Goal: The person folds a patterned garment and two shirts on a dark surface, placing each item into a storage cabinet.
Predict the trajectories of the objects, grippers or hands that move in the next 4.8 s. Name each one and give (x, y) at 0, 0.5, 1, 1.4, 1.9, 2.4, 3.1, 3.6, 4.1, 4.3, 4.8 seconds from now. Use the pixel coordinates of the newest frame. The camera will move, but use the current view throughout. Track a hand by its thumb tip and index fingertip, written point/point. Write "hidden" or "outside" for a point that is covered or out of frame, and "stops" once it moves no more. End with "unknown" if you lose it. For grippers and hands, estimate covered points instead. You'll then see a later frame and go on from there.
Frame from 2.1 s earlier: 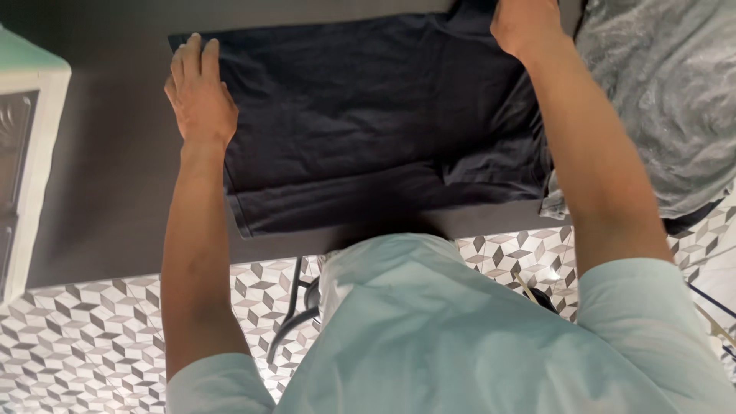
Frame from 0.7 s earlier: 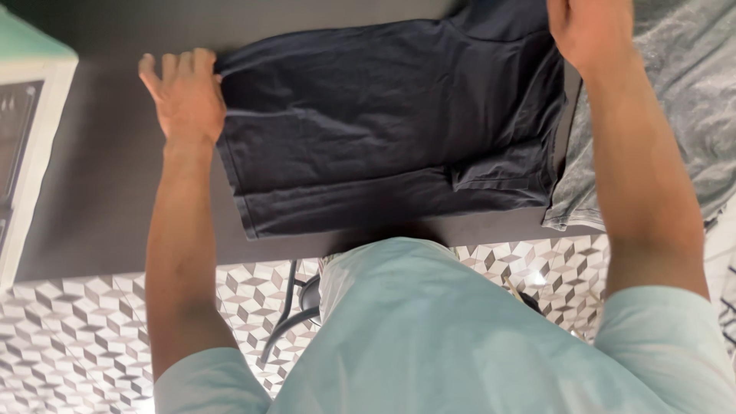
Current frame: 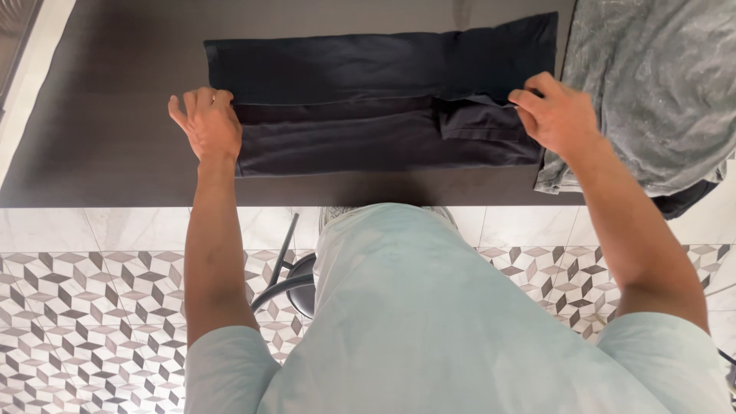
black printed T-shirt: (385, 103) (384, 101) (394, 105) (394, 95) (393, 112) (376, 126) (378, 131) (368, 119) (347, 139) (347, 139) (320, 160)
left hand: (226, 105)/(230, 101) (240, 115)/(241, 96) (226, 68)/(211, 42) (215, 53)/(201, 41) (398, 163)/(402, 138) (436, 153)/(445, 140) (428, 113)/(426, 97) (318, 163)/(314, 147) (196, 176)/(172, 162) (178, 152)/(145, 126) (160, 132)/(146, 113)
right hand: (519, 104)/(515, 98) (489, 140)/(485, 119) (567, 30)/(573, 32) (580, 20)/(591, 19) (480, 148)/(501, 127) (508, 160)/(509, 156) (528, 100)/(545, 85) (430, 144)/(442, 109) (339, 195)/(331, 179) (273, 221)/(263, 206) (192, 226)/(180, 215)

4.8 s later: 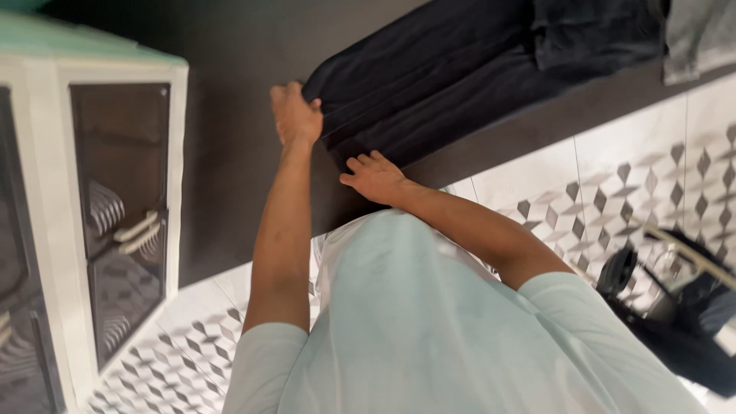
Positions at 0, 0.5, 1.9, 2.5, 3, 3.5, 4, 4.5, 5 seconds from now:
black printed T-shirt: (477, 63) (494, 65) (472, 23) (476, 26) (475, 33) (458, 14) (453, 12) (457, 22) (459, 23)
left hand: (315, 100)/(299, 86) (339, 63)/(330, 62) (453, 126)/(431, 114) (440, 134)/(436, 138) (454, 153)/(454, 140) (414, 82)/(408, 85) (404, 61)/(387, 59) (481, 83)/(446, 47) (431, 117)/(425, 96)
right hand: (360, 185)/(348, 178) (401, 161)/(395, 153) (534, 25)/outside (568, 78)/(571, 77) (573, 102)/(567, 89) outside outside (501, 71)/(501, 20) (541, 59)/(531, 47)

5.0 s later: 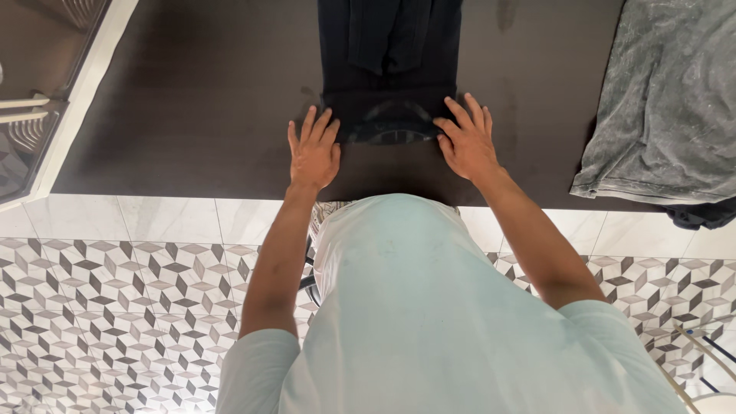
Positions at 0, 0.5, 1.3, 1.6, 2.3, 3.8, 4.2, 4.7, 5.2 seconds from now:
black printed T-shirt: (389, 75) (394, 74) (394, 64) (397, 71) (399, 92) (399, 82) (380, 131) (384, 174) (300, 211)
left hand: (334, 146)/(336, 124) (332, 90)/(327, 87) (393, 128)/(386, 87) (386, 145)/(383, 94) (357, 121)/(350, 105) (381, 102)/(358, 68) (310, 174)/(286, 162) (351, 181)/(328, 168) (285, 207)/(267, 195)
right hand: (441, 139)/(437, 125) (463, 86)/(461, 83) (406, 127)/(408, 92) (420, 143)/(425, 98) (456, 114)/(447, 104) (426, 99)/(435, 62) (397, 180)/(401, 164) (437, 136)/(454, 104) (372, 163)/(378, 126)

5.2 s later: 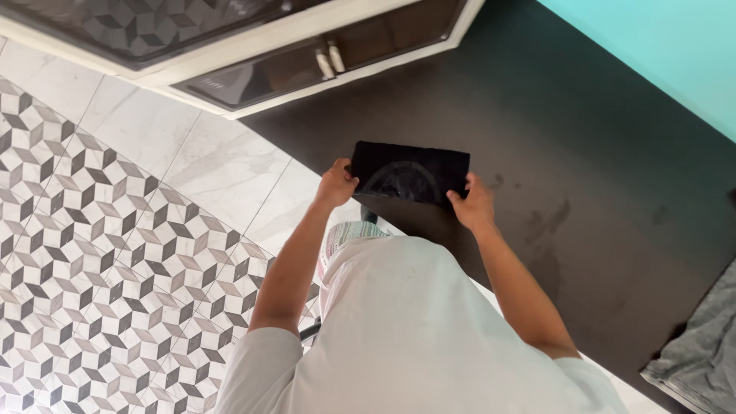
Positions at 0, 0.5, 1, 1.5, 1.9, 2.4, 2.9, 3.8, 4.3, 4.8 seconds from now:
black printed T-shirt: (411, 173) (355, 163) (355, 163) (355, 163) (361, 162) (244, 111) (221, 115) (192, 119) (211, 99) hidden
smoky translucent cabinet door: (253, 80) (253, 80) (209, 154) (142, 158) (142, 158) (142, 158) (142, 158) (142, 158) (116, 147) (441, 70)
smoky translucent cabinet door: (397, 32) (397, 32) (438, 77) (469, 65) (469, 65) (469, 65) (469, 65) (469, 65) (469, 65) (435, 61)
left hand: (356, 180)/(348, 162) (354, 116)/(336, 80) (267, 203)/(255, 200) (235, 196)/(224, 199) (342, 163)/(326, 157) (262, 162)/(257, 150) (212, 128)/(203, 126) (266, 187)/(249, 177) (252, 234)/(220, 222) (324, 161)/(333, 145)
right hand: (451, 192)/(472, 171) (364, 107)/(366, 68) (440, 139)/(453, 134) (453, 139)/(473, 128) (419, 162)/(432, 156) (315, 76)/(318, 64) (203, 56)/(204, 46) (201, 104)/(205, 97) (391, 152)/(390, 140) (471, 148)/(458, 136)

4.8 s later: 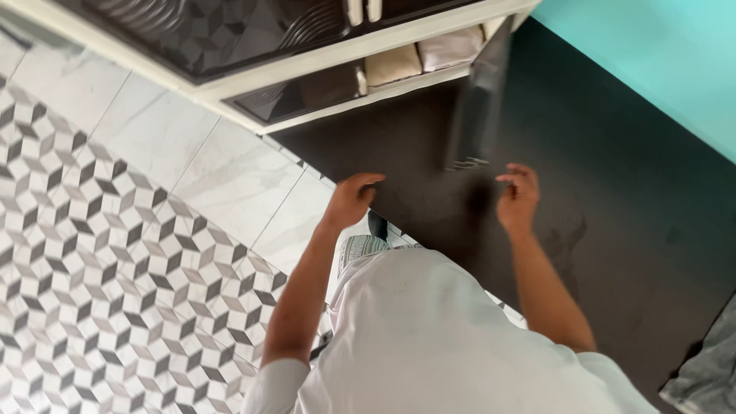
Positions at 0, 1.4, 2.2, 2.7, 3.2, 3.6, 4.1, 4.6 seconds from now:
gray acid-wash T-shirt: (707, 374) (707, 374) (707, 374) (708, 320) outside (653, 224) (564, 204) (593, 221)
smoky translucent cabinet door: (480, 101) outside stops
left hand: (369, 191)/(380, 175) (413, 185)/(420, 184) (525, 278)/(548, 242) (500, 247)/(507, 234) (504, 261)/(522, 251) (460, 142)/(465, 140) (427, 190)/(422, 182) (410, 139)/(413, 135)
right hand: (516, 187)/(504, 175) (538, 329)/(546, 324) (540, 279)/(553, 270) (637, 338)/(628, 338) (537, 240)/(525, 244) (602, 276)/(623, 271) (561, 300)/(576, 305) (660, 350)/(654, 343)

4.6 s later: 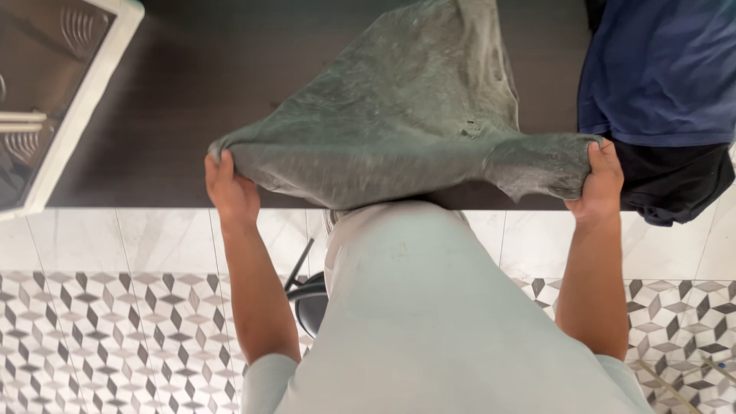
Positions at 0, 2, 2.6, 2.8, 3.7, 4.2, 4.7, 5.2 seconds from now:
gray acid-wash T-shirt: (408, 115) outside (414, 72) (409, 84) (407, 118) (405, 116) (355, 42) (406, 78)
left hand: (226, 152)/(231, 141) outside/(82, 26) (290, 130)/(290, 131) (303, 184)/(292, 177) (291, 213)/(289, 218) (269, 193)/(265, 184) outside (233, 131)/(234, 125)
right hand: (593, 145)/(584, 142) outside (532, 165)/(527, 162) (521, 189)/(520, 186) (517, 212)/(516, 213) (532, 207)/(521, 201) outside (549, 163)/(545, 153)

